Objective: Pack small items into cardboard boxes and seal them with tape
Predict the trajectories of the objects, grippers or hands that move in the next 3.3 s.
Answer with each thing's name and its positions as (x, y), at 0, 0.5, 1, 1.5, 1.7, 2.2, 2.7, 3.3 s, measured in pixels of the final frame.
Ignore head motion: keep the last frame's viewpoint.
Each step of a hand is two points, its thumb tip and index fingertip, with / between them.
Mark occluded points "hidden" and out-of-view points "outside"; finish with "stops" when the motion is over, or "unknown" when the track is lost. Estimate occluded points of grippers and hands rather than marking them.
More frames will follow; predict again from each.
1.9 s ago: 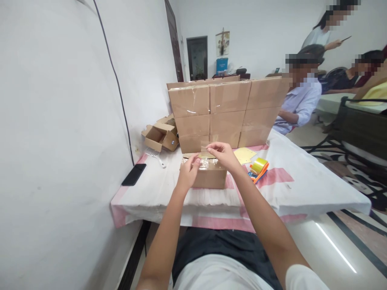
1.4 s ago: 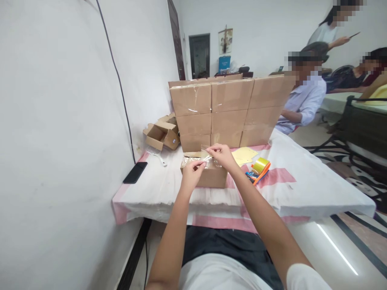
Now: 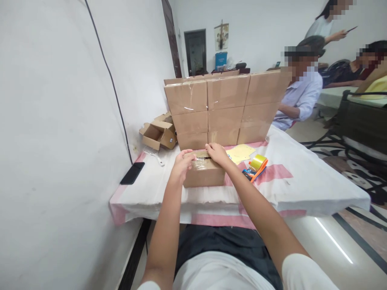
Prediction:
clear tape strip: (200, 162) (202, 140) (203, 161) (203, 164) (202, 163) (205, 163) (206, 158) (204, 162)
left hand: (197, 155)/(193, 152) (199, 136)/(194, 135) (201, 158)/(194, 155) (199, 165)/(194, 160) (200, 164)/(194, 160) (203, 162)/(205, 156) (206, 173)/(210, 163) (205, 182)/(204, 168)
right hand: (206, 145)/(206, 152) (211, 143)/(209, 149) (213, 141)/(213, 148) (212, 141)/(212, 148) (212, 142)/(212, 148) (211, 142)/(211, 148) (209, 145)/(208, 147) (214, 147)/(212, 146)

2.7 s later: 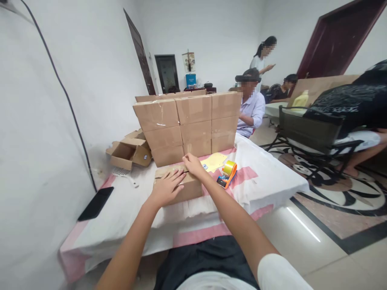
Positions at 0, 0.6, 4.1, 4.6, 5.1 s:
taped cardboard box: (178, 184) (177, 185) (230, 129) stops
open cardboard box with tabbed flaps: (125, 155) (125, 155) (147, 168) (146, 174) (144, 181)
small blue and white sticker: hidden hidden (160, 168) (167, 172) (205, 166)
left hand: (183, 186)/(186, 175) (183, 196)/(181, 181) (155, 169)/(149, 168) unknown
right hand: (184, 157)/(183, 160) (188, 159)/(187, 158) (172, 170)/(169, 165) (171, 170)/(171, 173) (206, 164)/(206, 163)

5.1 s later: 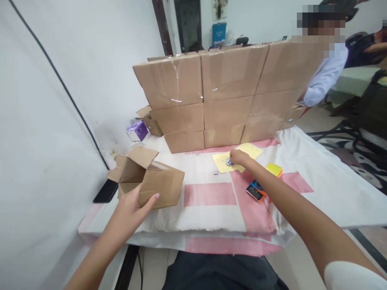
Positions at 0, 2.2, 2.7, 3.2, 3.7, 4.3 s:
open cardboard box with tabbed flaps: (151, 181) hidden hidden hidden (174, 174) (175, 162)
small blue and white sticker: hidden (149, 128) (149, 129) (143, 132) (228, 147) (232, 159)
left hand: (157, 194)/(156, 187) (149, 125)/(149, 127) (150, 124)/(150, 126) (144, 130)/(141, 131) (225, 144)/(227, 146) (233, 162)/(235, 156)

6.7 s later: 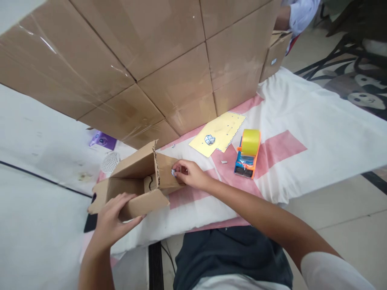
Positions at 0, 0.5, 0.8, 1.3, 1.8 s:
left hand: (142, 212)/(136, 198) (141, 211)/(135, 200) (144, 210)/(139, 198) (148, 206)/(142, 196) (148, 207)/(143, 197)
right hand: (173, 174)/(174, 171) (174, 174)/(173, 171) (177, 174)/(175, 171) (192, 162)/(191, 163) (221, 157)/(216, 157)

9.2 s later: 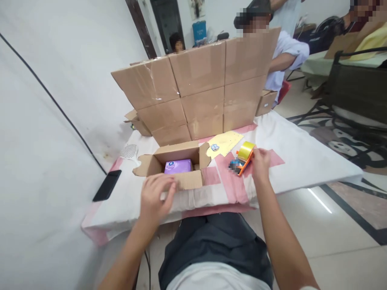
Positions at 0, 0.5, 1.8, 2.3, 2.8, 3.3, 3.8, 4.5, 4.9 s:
orange and blue tape dispenser: (242, 159) (237, 164) (234, 165) (234, 165) (234, 166) (233, 166) (234, 165) (234, 166) (233, 169)
clear tape strip: hidden hidden (232, 177) (232, 190) (231, 194) (232, 200) (232, 200) (232, 198) (231, 203)
left hand: (177, 187)/(179, 185) (234, 172)/(231, 171) (236, 180)/(230, 180) (237, 195)/(230, 193) (232, 202)/(226, 200) (234, 207)/(226, 207) (233, 211)/(228, 212) stops
right hand: (250, 148)/(252, 148) (247, 150)/(237, 160) (242, 149)/(239, 162) (244, 148)/(235, 159) (244, 148)/(236, 158) (244, 148)/(236, 158) (244, 148)/(237, 157) (233, 152)/(230, 156) (231, 155)/(228, 157)

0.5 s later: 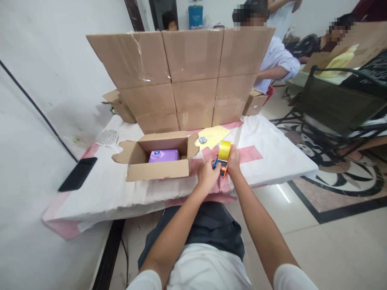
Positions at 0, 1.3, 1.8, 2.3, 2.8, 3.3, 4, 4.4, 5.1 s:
clear tape strip: hidden (218, 169) (216, 180) (215, 184) (215, 190) (216, 190) (215, 188) (214, 192) (215, 193)
left hand: (220, 164)/(217, 164) (221, 172)/(216, 172) (220, 186)/(215, 183) (215, 192)/(210, 190) (217, 196)/(210, 196) (216, 200)/(210, 201) (217, 200)/(209, 200) (217, 201)/(208, 202) (205, 200)/(206, 202)
right hand: (234, 145)/(224, 153) (229, 143)/(225, 155) (231, 142)/(222, 152) (231, 142)/(222, 151) (231, 142)/(222, 152) (231, 142)/(223, 151) (221, 145)/(218, 149) (219, 147)/(216, 150) (228, 144)/(226, 145)

